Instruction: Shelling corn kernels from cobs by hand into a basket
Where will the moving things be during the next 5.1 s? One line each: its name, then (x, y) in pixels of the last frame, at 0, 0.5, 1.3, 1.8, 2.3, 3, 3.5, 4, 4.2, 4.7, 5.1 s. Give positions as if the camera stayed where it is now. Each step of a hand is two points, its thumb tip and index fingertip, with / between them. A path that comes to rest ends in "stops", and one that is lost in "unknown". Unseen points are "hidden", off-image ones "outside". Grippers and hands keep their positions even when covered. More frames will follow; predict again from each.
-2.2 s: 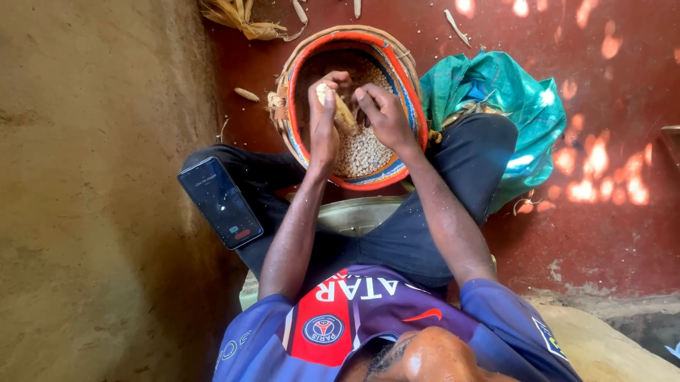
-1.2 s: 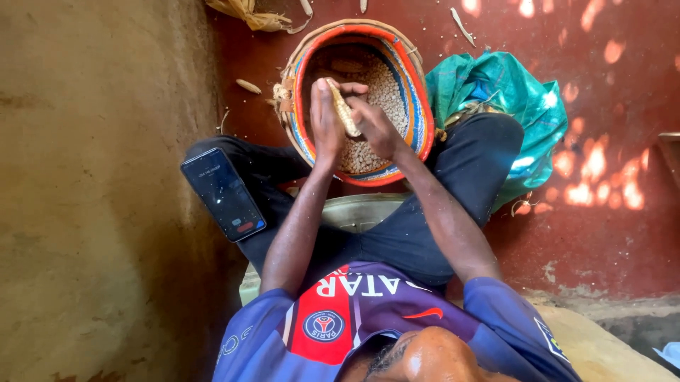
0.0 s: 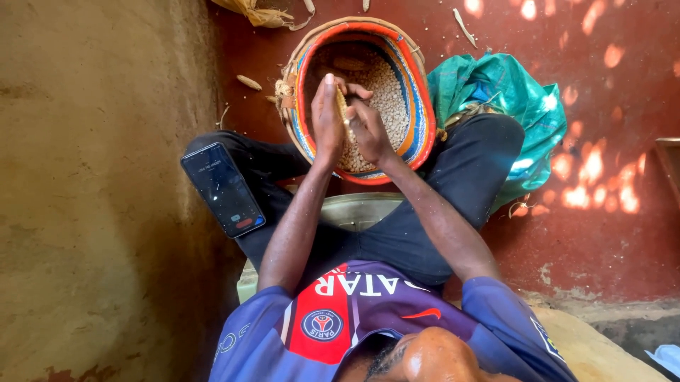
pale corn cob: (343, 109) (346, 108) (352, 114) (356, 115) (353, 114) (337, 109) (335, 106) (344, 114) (346, 115) (340, 116) (337, 111)
left hand: (332, 77)/(348, 91) (339, 79)/(362, 82) (344, 82)/(367, 89) (340, 85)/(369, 86) (338, 85)/(370, 83) (315, 79)/(336, 94) (337, 78)/(325, 97) (352, 83)/(335, 101) (351, 81)/(333, 98) (339, 80)/(324, 99) (337, 79)/(326, 97)
right hand: (347, 106)/(338, 126) (350, 100)/(346, 129) (353, 96)/(348, 125) (358, 92)/(351, 113) (362, 94)/(355, 119) (339, 110)/(338, 117) (339, 113)/(335, 106) (349, 100)/(348, 122) (347, 101)/(350, 123) (356, 105)/(354, 126) (346, 113)/(349, 129)

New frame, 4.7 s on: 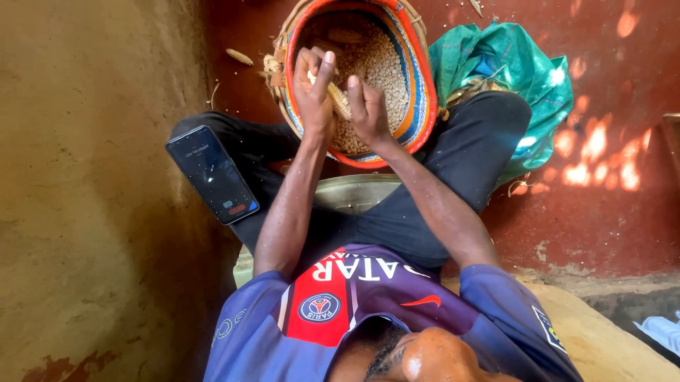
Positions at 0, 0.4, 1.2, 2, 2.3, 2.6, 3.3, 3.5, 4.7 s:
pale corn cob: (334, 95) (330, 89) (331, 95) (340, 96) (346, 92) (342, 90) (340, 87) (347, 91) (350, 71)
left hand: (331, 55)/(315, 76) (330, 54)/(317, 74) (320, 49)/(310, 67) (320, 47)/(335, 69) (322, 47)/(334, 54) (325, 54)/(344, 65) (319, 50)/(344, 62) (341, 53)/(360, 69) (363, 63)/(362, 58)
right hand: (351, 82)/(349, 105) (340, 92)/(344, 109) (341, 83)/(336, 101) (348, 75)/(339, 108) (355, 67)/(338, 88) (348, 83)/(339, 100) (350, 79)/(342, 99) (353, 81)/(346, 104) (390, 49)/(371, 64)

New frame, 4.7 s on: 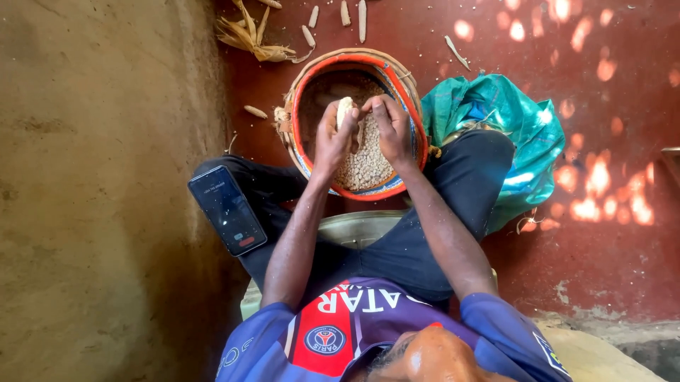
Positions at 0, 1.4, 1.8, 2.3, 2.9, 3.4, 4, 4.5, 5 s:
pale corn cob: (345, 117) (344, 120) (344, 118) (341, 120) (335, 123) (332, 127) stops
left hand: (356, 110)/(355, 106) (354, 109)/(357, 115) (351, 111)/(349, 103) (331, 101)/(344, 106) (344, 97)/(351, 108) (320, 99)/(330, 109) stops
right hand: (377, 98)/(363, 111) (359, 108)/(354, 108) (361, 106)/(355, 106) (340, 128)/(331, 113) (343, 130)/(344, 138) (340, 131)/(342, 141) (346, 127)/(336, 127) (341, 131)/(333, 128) (347, 125)/(333, 129)

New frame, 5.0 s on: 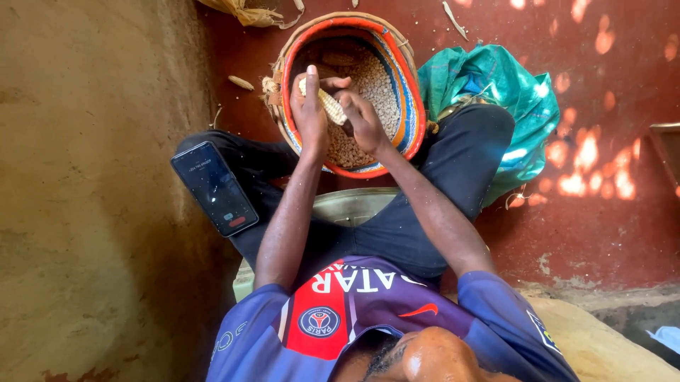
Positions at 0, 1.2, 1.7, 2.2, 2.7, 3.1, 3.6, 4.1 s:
pale corn cob: (327, 103) (328, 110) (332, 109) (349, 73) (352, 72) (348, 77) (351, 81) (350, 89)
left hand: (311, 68)/(321, 78) (302, 74)/(323, 90) (310, 73)/(327, 93) (344, 77)/(351, 72) (352, 82)/(349, 61) (354, 87)/(350, 72) (364, 91)/(360, 80) (363, 97)/(357, 89)
right hand: (343, 98)/(327, 102) (335, 106)/(337, 122) (341, 102)/(331, 113) (350, 82)/(339, 81) (362, 74)/(350, 67) (365, 75)/(359, 66) (377, 70)/(360, 71) (357, 82)/(350, 72)

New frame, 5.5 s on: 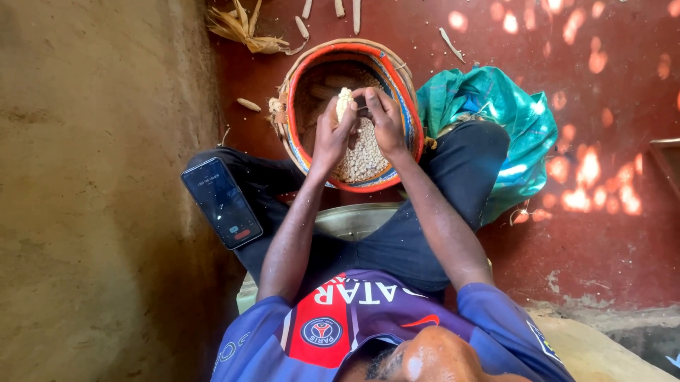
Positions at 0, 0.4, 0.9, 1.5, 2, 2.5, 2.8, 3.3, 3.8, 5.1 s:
pale corn cob: (345, 108) (349, 110) (352, 117) (351, 112) (349, 112) (338, 107) (331, 108) (336, 107) (328, 111) (320, 112)
left hand: (353, 104)/(358, 108) (358, 99)/(363, 105) (374, 115)/(366, 119) (361, 109)/(360, 101) (360, 106)/(358, 112) (352, 103)/(349, 95) (344, 100)/(340, 104) (330, 91)/(344, 96) (316, 93)/(333, 100) (316, 90)/(324, 102)
right hand: (369, 90)/(353, 94) (370, 89)/(351, 95) (370, 87)/(351, 93) (368, 90)/(352, 93) (361, 91)/(348, 94) (362, 95)/(350, 96) (358, 96)/(348, 97) (336, 111)/(334, 130) (336, 123)/(333, 134) (333, 126)/(333, 140)

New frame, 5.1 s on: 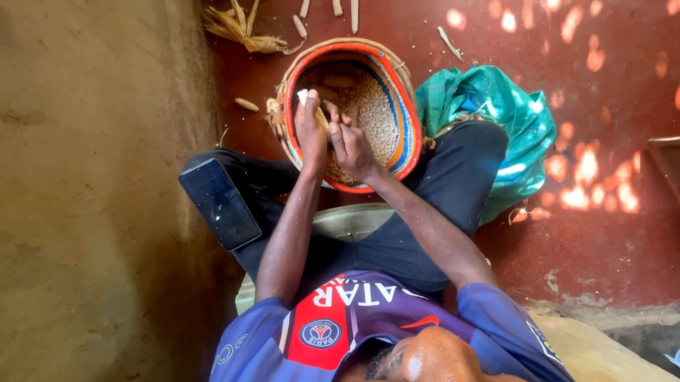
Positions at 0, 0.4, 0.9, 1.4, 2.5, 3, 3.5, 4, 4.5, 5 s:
pale corn cob: (318, 114) (326, 112) (324, 123) (337, 127) (341, 125) (334, 126) (328, 124) (323, 124) (330, 136) (320, 119)
left hand: (313, 92)/(321, 103) (323, 88)/(336, 100) (305, 94)/(330, 115) (338, 100)/(367, 108) (324, 101)/(357, 101) (314, 95)/(350, 107) (299, 95)/(329, 109) (280, 93)/(304, 106) (276, 102)/(299, 134) (268, 97)/(294, 120)
right hand: (331, 128)/(331, 141) (322, 120)/(322, 137) (332, 123)/(330, 142) (343, 115)/(340, 139) (346, 112)/(339, 135) (337, 114)/(332, 135) (336, 114)/(325, 133) (334, 120)/(339, 137) (340, 109)/(332, 130) (343, 117)/(332, 121)

